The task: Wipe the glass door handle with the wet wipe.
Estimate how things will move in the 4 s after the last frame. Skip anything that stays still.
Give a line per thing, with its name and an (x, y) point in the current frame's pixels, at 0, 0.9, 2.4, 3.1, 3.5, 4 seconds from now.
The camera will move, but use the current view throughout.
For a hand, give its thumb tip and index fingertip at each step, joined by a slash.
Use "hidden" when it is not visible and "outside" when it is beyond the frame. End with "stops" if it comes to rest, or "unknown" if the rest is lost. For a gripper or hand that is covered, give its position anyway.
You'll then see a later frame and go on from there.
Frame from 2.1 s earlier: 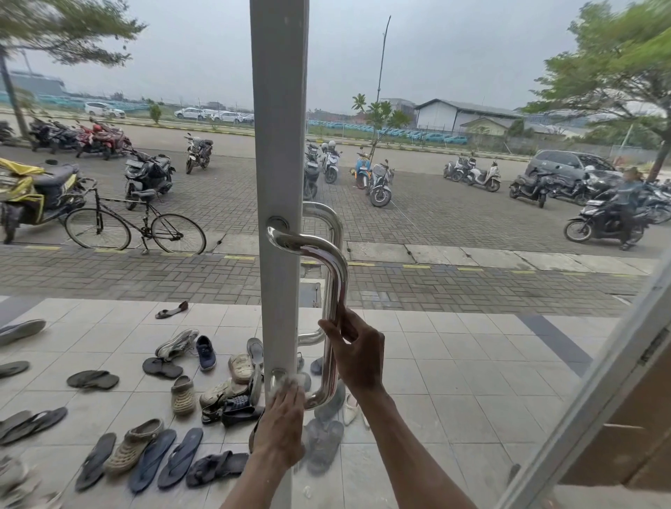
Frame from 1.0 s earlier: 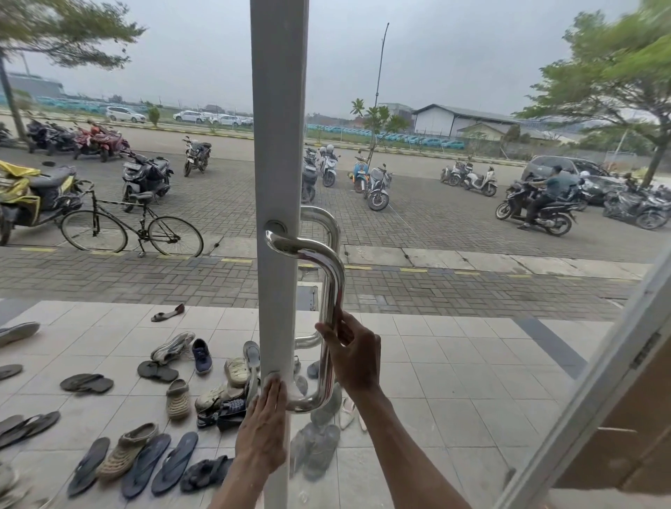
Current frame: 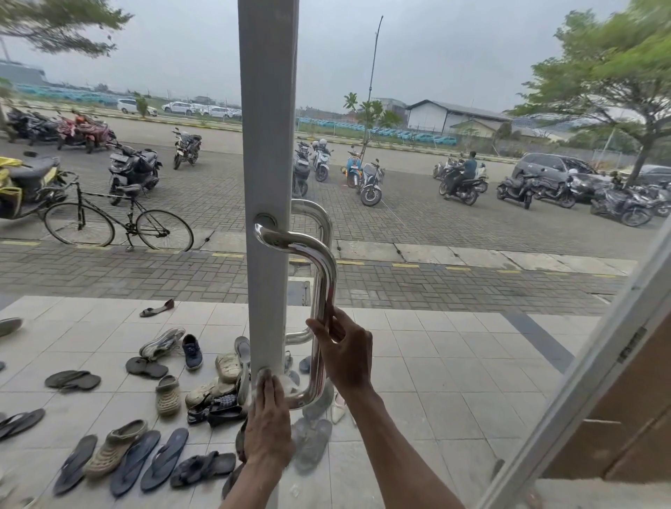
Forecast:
white wet wipe: (264, 376) (247, 389) (267, 392) (261, 403) (292, 415) (251, 377)
left hand: (285, 437)/(268, 378) (243, 381)/(276, 388) (307, 365)/(317, 364) (313, 429)/(255, 397) (356, 446)/(300, 402) (269, 418)/(264, 366)

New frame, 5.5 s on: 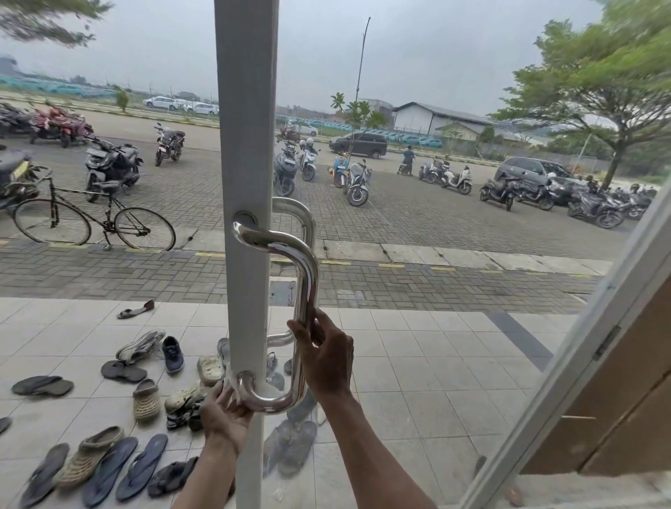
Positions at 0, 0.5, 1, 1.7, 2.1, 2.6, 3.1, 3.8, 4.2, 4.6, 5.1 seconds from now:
white wet wipe: (231, 388) (296, 400) (315, 364) (303, 366) (297, 389) (297, 399) (304, 328) (289, 246) (254, 230) (238, 239) (218, 250)
left hand: (225, 385)/(236, 385) (262, 387)/(307, 374) (271, 369)/(299, 360) (292, 395)/(303, 361) (302, 391)/(308, 371) (306, 396)/(303, 396) (312, 336)/(310, 320) (300, 252)/(302, 253) (255, 229)/(267, 239) unknown
right hand: (292, 319)/(305, 305) (291, 320)/(302, 309) (348, 367)/(347, 369) (311, 369)/(314, 355) (297, 385)/(301, 378) (294, 404)/(291, 402) (298, 336)/(305, 318) (295, 248)/(298, 239) (253, 224)/(266, 251) unknown

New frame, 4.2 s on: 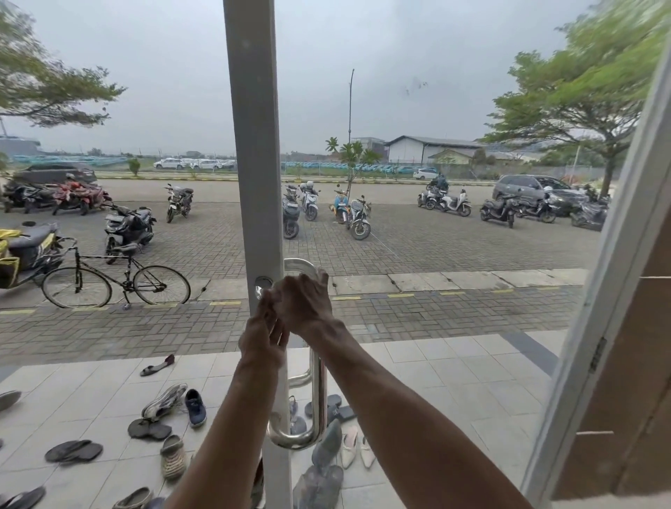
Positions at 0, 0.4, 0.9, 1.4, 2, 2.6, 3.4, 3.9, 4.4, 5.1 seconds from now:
white wet wipe: (272, 293) (260, 301) (245, 310) (251, 307) (259, 303) (256, 301) (298, 324) (304, 367) (303, 367) (309, 426)

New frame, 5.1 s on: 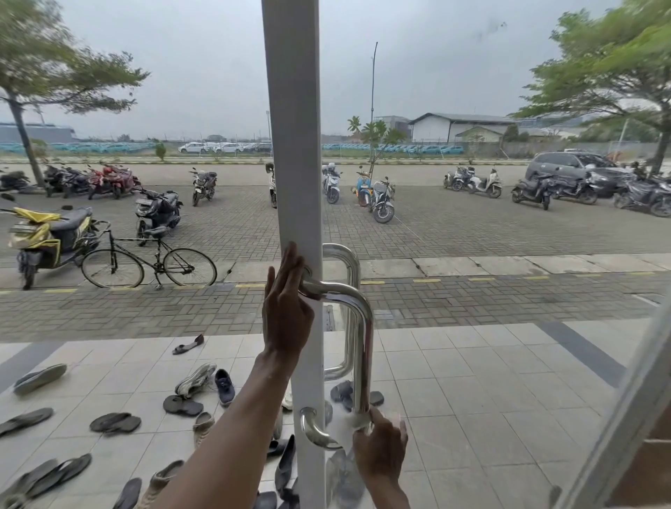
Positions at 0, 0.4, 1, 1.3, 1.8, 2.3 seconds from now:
white wet wipe: (349, 428) (342, 437) (341, 438) (347, 424) (349, 349) (336, 316)
right hand: (360, 441)/(358, 415) (356, 448)/(356, 430) (355, 442)/(349, 428) (362, 425)/(353, 408) (366, 349)/(356, 336) (352, 305)/(345, 293)

